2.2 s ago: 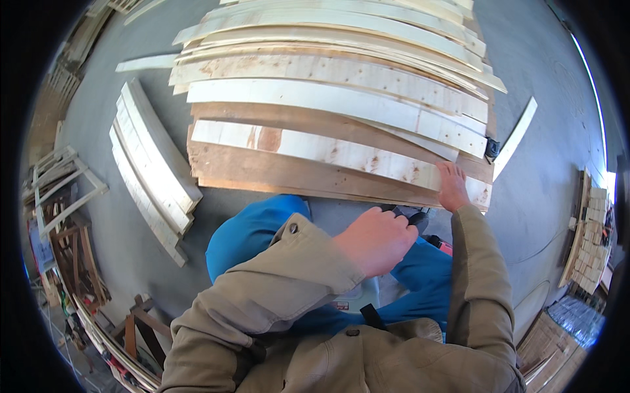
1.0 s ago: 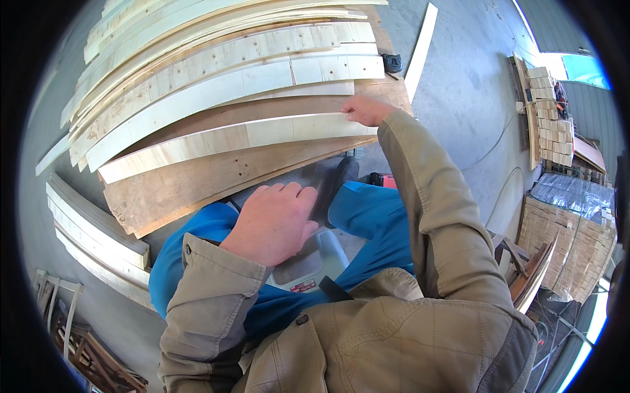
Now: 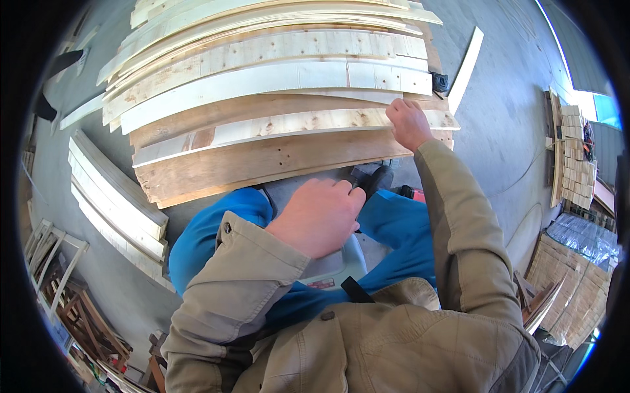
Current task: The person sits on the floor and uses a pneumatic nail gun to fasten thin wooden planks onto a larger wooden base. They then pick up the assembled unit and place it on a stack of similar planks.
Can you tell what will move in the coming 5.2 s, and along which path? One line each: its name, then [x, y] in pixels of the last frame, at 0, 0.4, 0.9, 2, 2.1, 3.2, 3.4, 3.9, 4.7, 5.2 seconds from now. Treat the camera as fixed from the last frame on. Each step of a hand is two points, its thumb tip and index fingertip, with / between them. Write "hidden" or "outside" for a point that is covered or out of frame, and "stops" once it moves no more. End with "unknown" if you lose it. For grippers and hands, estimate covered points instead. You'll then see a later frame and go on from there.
knotty wooden plank with a brown patch: [298, 123] [280, 127] [272, 134] [302, 155] stops
pale wooden plank with seams: [287, 76] [287, 76] [287, 76] [287, 76] [287, 76] [283, 103] [287, 105] [286, 105] [284, 109] [280, 105]
left hand: [353, 228]/[350, 206] [355, 228]/[350, 207] [355, 227]/[352, 207] [351, 233]/[351, 206] [352, 232]/[352, 206] [355, 228]/[352, 206] [355, 228]/[352, 206] [354, 226]/[351, 203] [297, 136]/[299, 150] [242, 123]/[244, 117]
right hand: [396, 120]/[392, 117] [393, 125]/[388, 120] [387, 139]/[386, 119] [377, 102]/[377, 78] [377, 100]/[375, 76] [390, 116]/[395, 116] [390, 116]/[392, 114] [383, 126]/[395, 114] [419, 134]/[424, 137] [413, 131]/[416, 130]

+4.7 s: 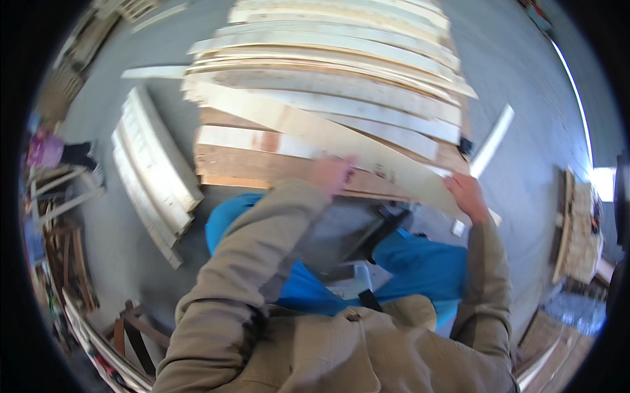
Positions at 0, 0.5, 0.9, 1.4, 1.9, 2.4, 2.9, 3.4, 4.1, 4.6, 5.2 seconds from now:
left hand: [355, 157]/[350, 170] [321, 132]/[322, 129] [328, 133]/[327, 132] [337, 136]/[335, 135] [354, 147]/[342, 129] [353, 149]/[340, 128] [349, 149]/[340, 130] [351, 150]/[341, 132] [341, 147]/[333, 131] [343, 151]/[333, 136] [344, 152]/[333, 136]
right hand: [444, 179]/[447, 184] [440, 173]/[442, 176] [430, 176]/[440, 175] [432, 166]/[444, 180] [432, 163]/[445, 177] [433, 162]/[445, 175] [428, 168]/[444, 178] [426, 168]/[444, 177] [428, 165]/[440, 173] [428, 164]/[440, 175] [423, 175]/[434, 174]

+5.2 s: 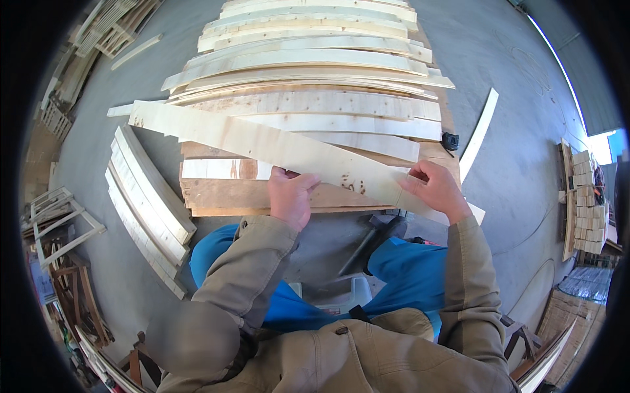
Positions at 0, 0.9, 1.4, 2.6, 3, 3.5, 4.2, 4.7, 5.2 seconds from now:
pale wooden plank with seams: [310, 157] [288, 150] [283, 149] [325, 163] [312, 162] [299, 160] [306, 154] [315, 187] [315, 199]
left hand: [314, 173]/[302, 157] [306, 157]/[304, 145] [288, 153]/[298, 143] [286, 166]/[285, 138] [290, 166]/[295, 142] [308, 171]/[305, 143] [354, 185]/[359, 184] [384, 238]/[382, 213] [374, 252]/[377, 225]
right hand: [401, 183]/[414, 179] [408, 191]/[408, 183] [410, 187]/[409, 176] [403, 195]/[406, 152] [405, 198]/[407, 157] [393, 211]/[396, 155] [400, 196]/[400, 159] [378, 202]/[375, 177] [370, 212]/[366, 189]

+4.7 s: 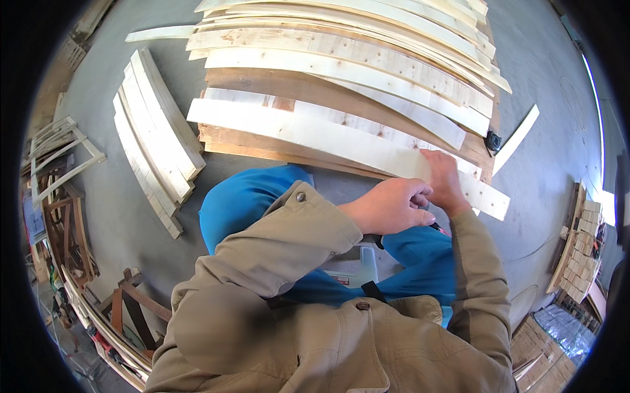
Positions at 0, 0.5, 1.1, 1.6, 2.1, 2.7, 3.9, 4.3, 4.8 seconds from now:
pale wooden plank with seams: [354, 145] [346, 157] [353, 157] [349, 159] [348, 154] [346, 155] [342, 159] [340, 154] [347, 150]
left hand: [429, 223]/[428, 194] [411, 233]/[419, 205] [394, 235]/[408, 207] [397, 235]/[409, 208] [395, 236]/[404, 214] stops
right hand: [417, 179]/[421, 152] [399, 185]/[402, 161] [396, 180]/[399, 156] [393, 184]/[397, 158] [397, 181]/[400, 155] [399, 181]/[402, 156] [400, 186]/[395, 186] [402, 189]/[399, 184] [399, 183]/[402, 152]

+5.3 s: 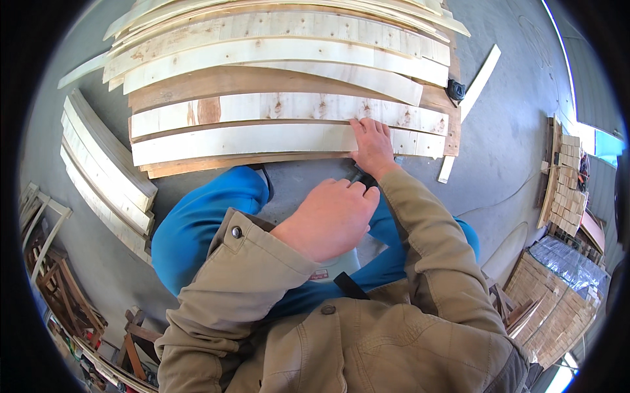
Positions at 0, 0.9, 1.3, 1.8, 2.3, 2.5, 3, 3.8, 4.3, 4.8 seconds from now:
knotty wooden plank with a brown patch: [292, 106] [292, 106] [292, 106] [294, 107] [292, 108] [292, 109] [287, 101] [280, 109] [336, 114] [395, 170]
left hand: [361, 228]/[366, 203] [359, 232]/[369, 198] [358, 230]/[367, 202] [358, 236]/[369, 205] [358, 236]/[369, 204] [359, 236]/[369, 205] [363, 236]/[375, 205] [370, 224]/[375, 204] [335, 143]/[356, 86] [345, 152]/[380, 118]
right hand: [352, 154]/[352, 120] [352, 152]/[355, 126] [350, 125]/[355, 100] [348, 118]/[349, 95] [346, 120]/[350, 98] [344, 116]/[351, 99] [346, 100]/[355, 91] [353, 110]/[361, 102] [423, 116]/[437, 112] [461, 174]/[473, 173]

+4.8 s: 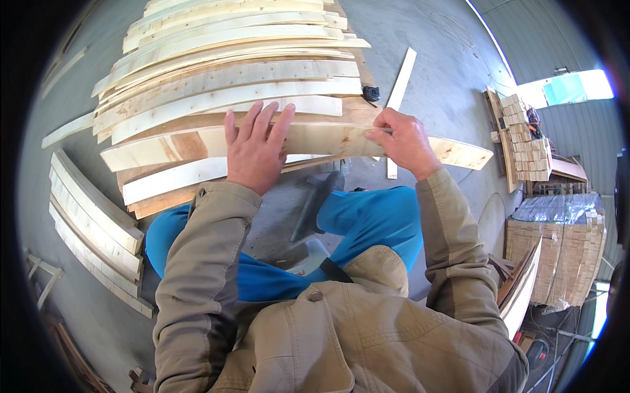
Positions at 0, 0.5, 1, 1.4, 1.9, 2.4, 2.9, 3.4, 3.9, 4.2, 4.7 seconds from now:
knotty wooden plank with a brown patch: [310, 139] [229, 39] [206, 76] [190, 84] [182, 100] [223, 99] [240, 99] [223, 99] [170, 113] [165, 115] [170, 106]
left hand: [279, 145]/[290, 109] [236, 87]/[196, 54] [123, 110]/[130, 77] [165, 100]/[157, 69] [224, 100]/[226, 66] [225, 110]/[223, 68] [216, 107]/[229, 74] [239, 103]/[243, 74] [256, 105]/[262, 85] [260, 104]/[264, 87] [261, 102]/[265, 89]
right hand: [367, 132]/[378, 129] [359, 156]/[375, 126] [318, 133]/[327, 73] [330, 117]/[339, 73] [302, 120]/[298, 66] [292, 123]/[288, 77] [245, 146]/[237, 101] [307, 156]/[305, 105] [342, 150]/[351, 106] [343, 148]/[352, 106] [348, 146]/[352, 109]

